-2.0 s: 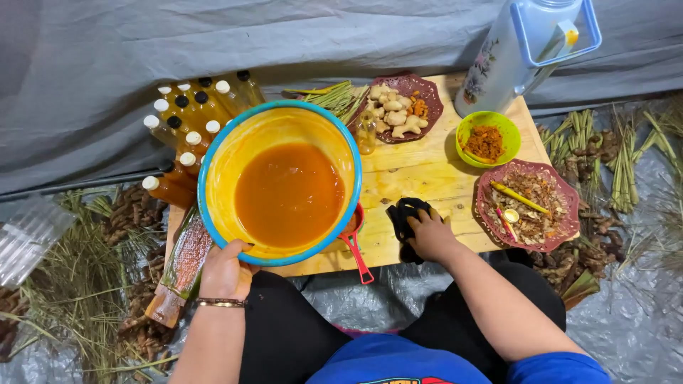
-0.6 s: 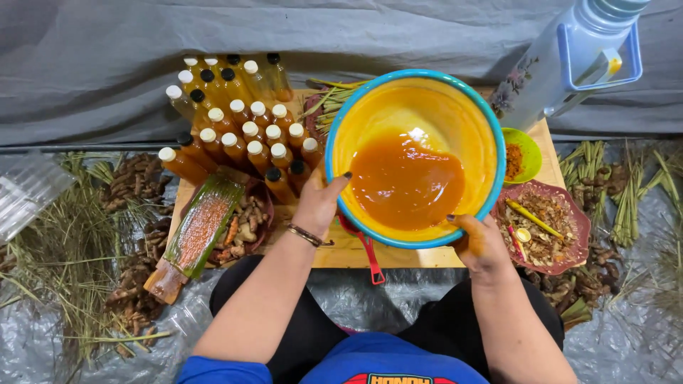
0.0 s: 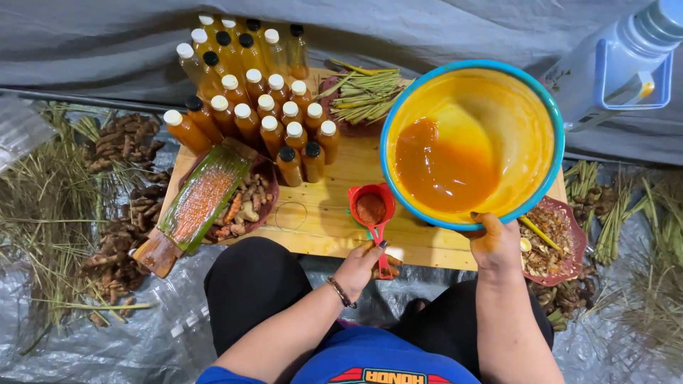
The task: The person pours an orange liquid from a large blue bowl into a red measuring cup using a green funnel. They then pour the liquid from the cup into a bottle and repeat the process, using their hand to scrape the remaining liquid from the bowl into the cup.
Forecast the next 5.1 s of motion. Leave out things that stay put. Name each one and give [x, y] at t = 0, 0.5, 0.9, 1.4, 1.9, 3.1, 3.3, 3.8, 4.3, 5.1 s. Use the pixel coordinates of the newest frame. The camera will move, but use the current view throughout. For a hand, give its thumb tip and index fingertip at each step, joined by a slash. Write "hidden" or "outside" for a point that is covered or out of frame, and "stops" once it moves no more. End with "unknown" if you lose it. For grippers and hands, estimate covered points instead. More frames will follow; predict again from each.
small red strainer cup with handle: [371, 207] [376, 205] [382, 205] [383, 206] [383, 205] [385, 205] [385, 205] [384, 204] [385, 202] [366, 199]
left hand: [381, 243]/[387, 247] [372, 239]/[384, 245] [375, 240]/[386, 248] [375, 240]/[387, 248] [375, 240]/[386, 248] [376, 236]/[387, 245] [376, 237]/[387, 245] [376, 236]/[387, 244] [375, 234]/[387, 242] [361, 232]/[373, 239]
right hand: [476, 217]/[489, 195] [474, 220]/[486, 194] [476, 219]/[491, 191] [475, 219]/[492, 192] [470, 218]/[491, 189] [479, 218]/[505, 191] [478, 218]/[503, 191] [479, 217]/[503, 192] [479, 214]/[492, 189] [482, 208]/[493, 187]

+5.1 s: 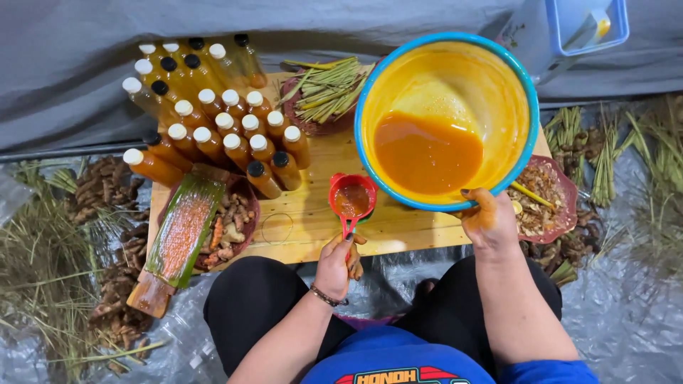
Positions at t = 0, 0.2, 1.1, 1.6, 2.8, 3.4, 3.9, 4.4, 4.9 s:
large blue-rimmed bowl with yellow interior: [446, 122] [445, 121] [443, 120] [437, 117] [431, 117] [434, 118] [430, 118] stops
small red strainer cup with handle: [352, 199] [352, 199] [364, 204] [365, 206] stops
right hand: [470, 193]/[478, 169] [463, 195]/[475, 169] [456, 197]/[473, 172] [451, 194]/[468, 169] [447, 196]/[468, 170] stops

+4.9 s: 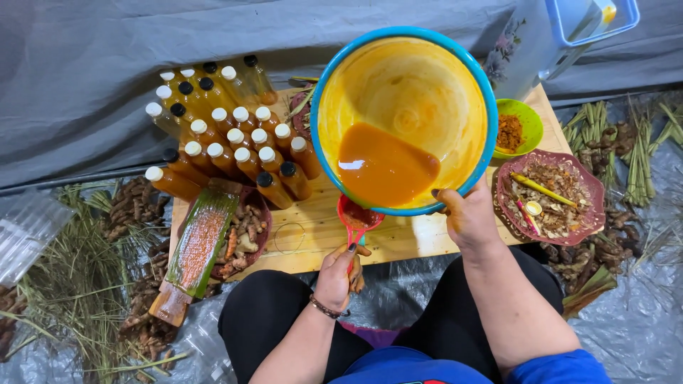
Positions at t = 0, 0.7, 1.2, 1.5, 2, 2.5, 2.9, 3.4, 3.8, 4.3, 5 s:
large blue-rimmed bowl with yellow interior: [404, 121] [402, 118] [402, 119] [401, 118] [399, 118] [397, 119] [396, 121] [397, 120] [398, 118] [412, 109] [429, 109]
right hand: [434, 194]/[457, 160] [434, 193]/[453, 159] [433, 194]/[454, 159] [433, 195]/[454, 157] [431, 194]/[453, 159] [431, 195]/[453, 159] [431, 194]/[452, 160] [432, 193]/[452, 158] [433, 194]/[450, 163] [438, 188]/[456, 158] [452, 179]/[469, 153]

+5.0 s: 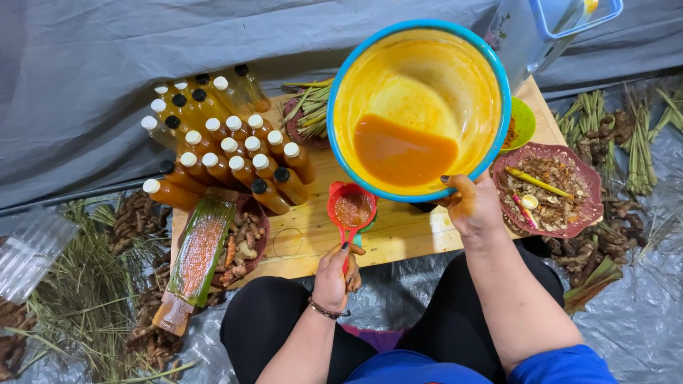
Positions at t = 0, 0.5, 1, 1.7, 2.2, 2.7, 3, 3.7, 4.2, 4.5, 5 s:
large blue-rimmed bowl with yellow interior: [418, 111] [433, 115] [431, 131] [430, 140] [434, 133] [433, 134] [435, 128] [425, 112] [412, 109] [406, 111] [404, 112]
right hand: [445, 179]/[460, 152] [455, 179]/[471, 157] [456, 185]/[469, 165] [455, 190]/[465, 170] [459, 188]/[468, 167] [460, 189]/[469, 168] [459, 185]/[472, 163] [449, 187]/[466, 157] [436, 189]/[453, 157] [432, 192]/[451, 158] [430, 193]/[452, 156]

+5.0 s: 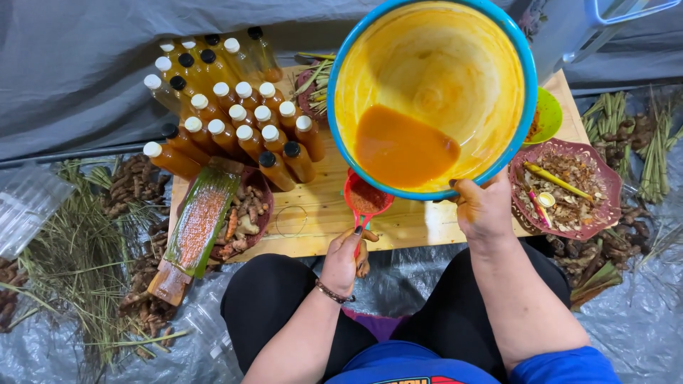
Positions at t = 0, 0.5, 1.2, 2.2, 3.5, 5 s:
large blue-rimmed bowl with yellow interior: [432, 96] [431, 96] [431, 96] [428, 98] [465, 98] [452, 133]
right hand: [451, 185]/[480, 148] [453, 187]/[484, 148] [450, 190]/[484, 148] [448, 190]/[484, 145] [477, 173]/[498, 148] [469, 185]/[469, 170]

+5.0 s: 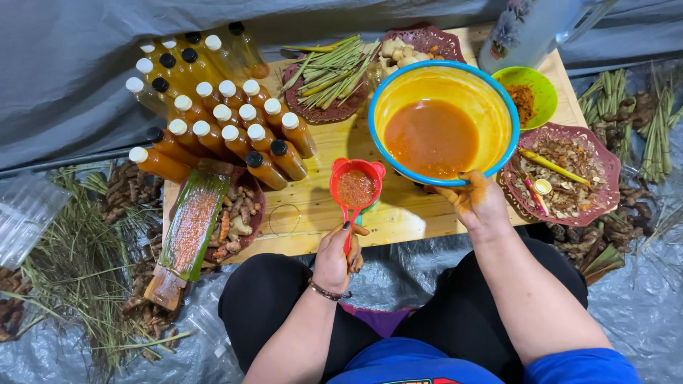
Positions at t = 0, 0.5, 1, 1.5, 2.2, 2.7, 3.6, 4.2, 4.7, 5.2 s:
large blue-rimmed bowl with yellow interior: [444, 123] [444, 125] [454, 141] [451, 143] stops
small red strainer cup with handle: [355, 187] [357, 187] [358, 186] [357, 187] [359, 186] [360, 187] [360, 188] [370, 193] [368, 180] [370, 176]
left hand: [347, 225]/[365, 232] [348, 223]/[365, 231] [350, 224]/[368, 230] [350, 224]/[368, 231] [351, 224]/[369, 231] [352, 225]/[370, 231] [358, 231]/[374, 233] [381, 237]/[389, 242] [331, 200]/[326, 191] [344, 185]/[338, 189]
right hand: [464, 176]/[463, 160] [462, 180]/[466, 161] [487, 192]/[497, 171] [488, 193]/[501, 173] [493, 183]/[517, 149] [493, 176]/[546, 143] [398, 228]/[391, 216] [371, 224]/[369, 226] [388, 206]/[386, 208] [395, 197]/[391, 201]

